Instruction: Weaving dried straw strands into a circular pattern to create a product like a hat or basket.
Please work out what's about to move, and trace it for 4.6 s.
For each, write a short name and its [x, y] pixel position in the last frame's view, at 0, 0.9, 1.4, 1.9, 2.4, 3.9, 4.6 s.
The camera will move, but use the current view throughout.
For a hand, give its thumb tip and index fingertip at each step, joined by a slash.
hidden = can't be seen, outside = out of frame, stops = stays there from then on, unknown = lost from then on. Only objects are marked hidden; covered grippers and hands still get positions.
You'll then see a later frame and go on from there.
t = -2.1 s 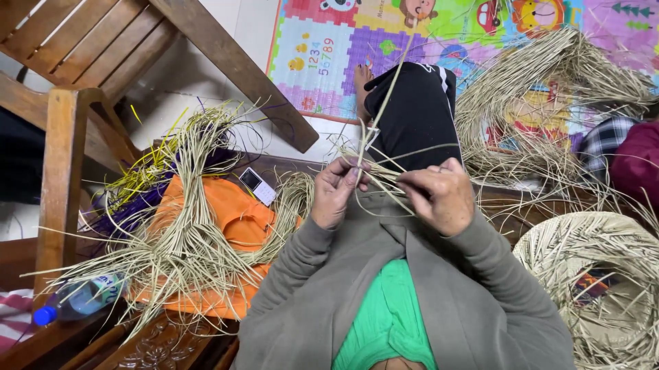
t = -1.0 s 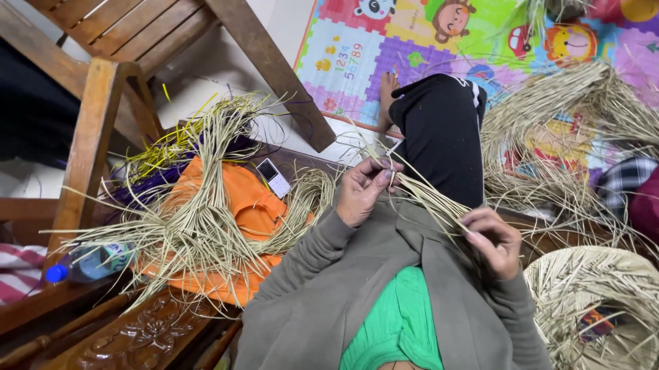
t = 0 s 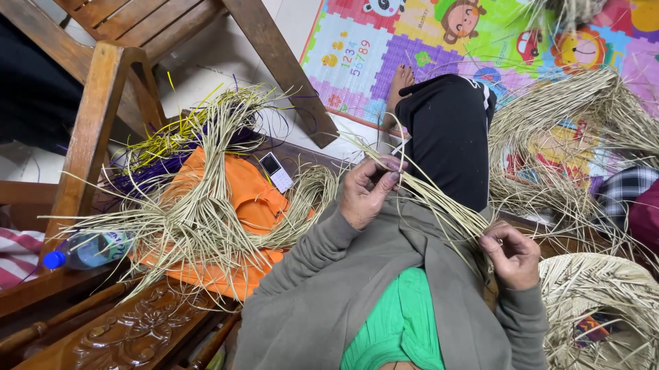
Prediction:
small woven straw piece with long loose ends: [399, 172] [392, 169] [392, 164] [411, 177] [415, 182] [413, 184] [378, 157]
single dried straw strand: [458, 218] [501, 239] [470, 213] [437, 186] [438, 191] [436, 207] hidden
left hand: [398, 172]/[399, 169] [390, 173]/[393, 164] [389, 172]/[393, 169] [406, 180]/[404, 184] [409, 184]/[405, 187] [411, 188]/[409, 189] [375, 162]/[375, 163]
right hand: [481, 238]/[485, 244] [544, 269]/[538, 270] unknown

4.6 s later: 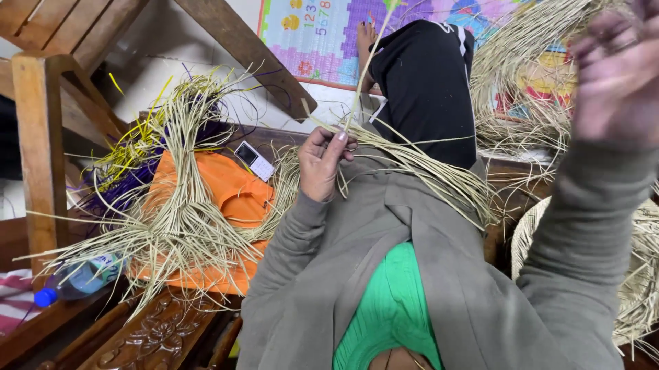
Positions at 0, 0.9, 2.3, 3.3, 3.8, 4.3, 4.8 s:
small woven straw piece with long loose ends: [346, 132] [361, 136] [330, 73] [394, 130] [393, 133] [386, 130] [441, 131]
left hand: [343, 138]/[344, 139] [360, 142]/[358, 142] [331, 77]/[335, 76] [386, 131]/[384, 138] [388, 134]/[386, 141] [382, 128]/[388, 126] [441, 134]/[440, 134]

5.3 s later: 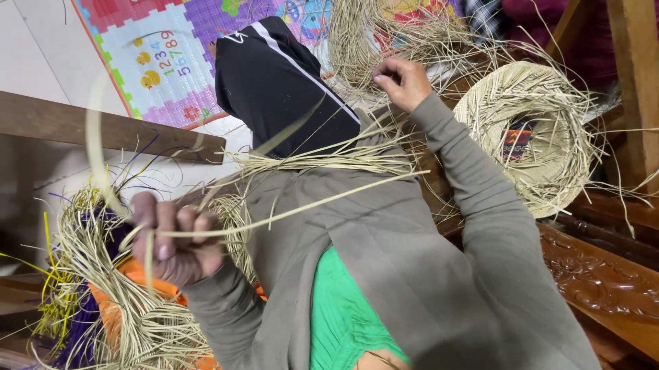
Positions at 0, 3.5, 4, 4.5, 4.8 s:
small woven straw piece with long loose ends: [144, 230] [22, 270] [43, 255] [223, 170] [240, 172]
left hand: [151, 232]/[144, 227] [25, 274]/[18, 269] [40, 261]/[44, 262] [215, 184]/[214, 176] [237, 176]/[239, 173]

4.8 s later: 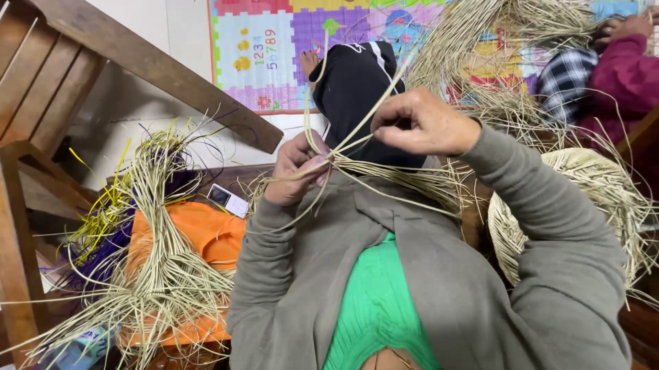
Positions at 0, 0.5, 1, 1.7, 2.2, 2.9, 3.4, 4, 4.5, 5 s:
small woven straw piece with long loose ends: [331, 156] [280, 137] [119, 135] [252, 164] [239, 172] [209, 171] [190, 166] [153, 184] [228, 155] [292, 136]
left hand: [328, 158]/[329, 157] [278, 144]/[276, 137] [122, 140]/[111, 118] [248, 169]/[248, 163] [237, 176]/[235, 169] [207, 172]/[206, 168] [189, 171]/[188, 165] [151, 189]/[149, 187] [222, 154]/[223, 153] [290, 141]/[289, 146]
right hand: [381, 134]/[377, 139] [397, 144]/[403, 142] [249, 197]/[249, 202] [305, 173]/[288, 165] [331, 153]/[319, 147] [384, 129]/[377, 124] [406, 97]/[401, 114] unknown

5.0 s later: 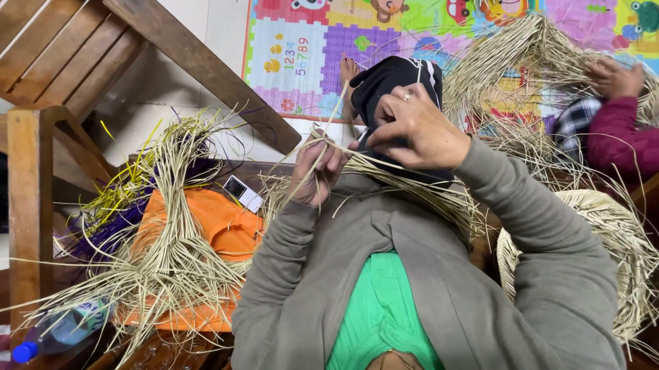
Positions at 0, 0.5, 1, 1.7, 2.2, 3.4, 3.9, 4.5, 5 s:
small woven straw piece with long loose ends: [322, 139] [343, 155] [336, 176] [344, 181] [331, 176] [284, 169] [238, 164] [257, 160] [290, 150]
single dried straw strand: hidden hidden [424, 182] [455, 185] [450, 167] [435, 139] [431, 137] [425, 135] [387, 128]
left hand: [320, 143]/[317, 147] [339, 156]/[338, 158] [337, 183]/[336, 179] [340, 189]/[340, 185] [330, 184]/[330, 180] [286, 173]/[284, 164] [244, 174]/[233, 166] [263, 166]/[257, 158] [292, 159]/[293, 149]
right hand: [373, 147]/[373, 145] [366, 191]/[376, 194] [456, 192]/[452, 188] [511, 194]/[504, 190] [514, 172]/[511, 161] [580, 121]/[545, 127] [628, 44]/[608, 45] [576, 24]/[572, 11] [398, 117]/[396, 107]

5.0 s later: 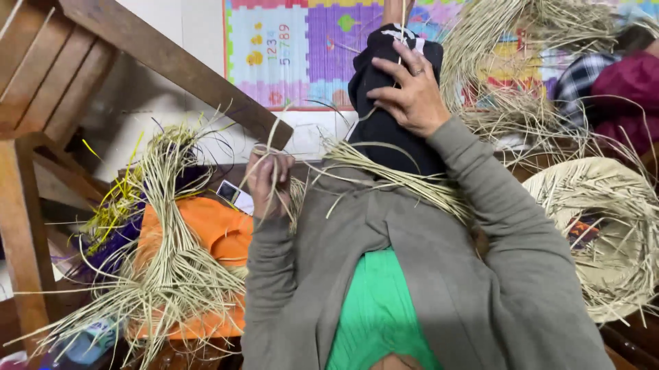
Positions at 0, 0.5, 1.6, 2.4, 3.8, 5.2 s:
small woven straw piece with long loose ends: [268, 151] [253, 161] [327, 156] [339, 197] [337, 200] [313, 152]
single dried straw strand: [366, 115] [372, 115] [379, 100] hidden hidden hidden
single dried straw strand: hidden hidden hidden [426, 199] [445, 204] [386, 150]
left hand: [271, 161]/[270, 150] [251, 161]/[254, 159] [323, 160]/[323, 156] [337, 205]/[336, 198] [338, 202]/[333, 199] [313, 155]/[313, 157]
right hand: [375, 103]/[372, 93] [369, 108]/[375, 115] [355, 174]/[364, 172] [451, 216]/[455, 215] [509, 212]/[505, 215] unknown

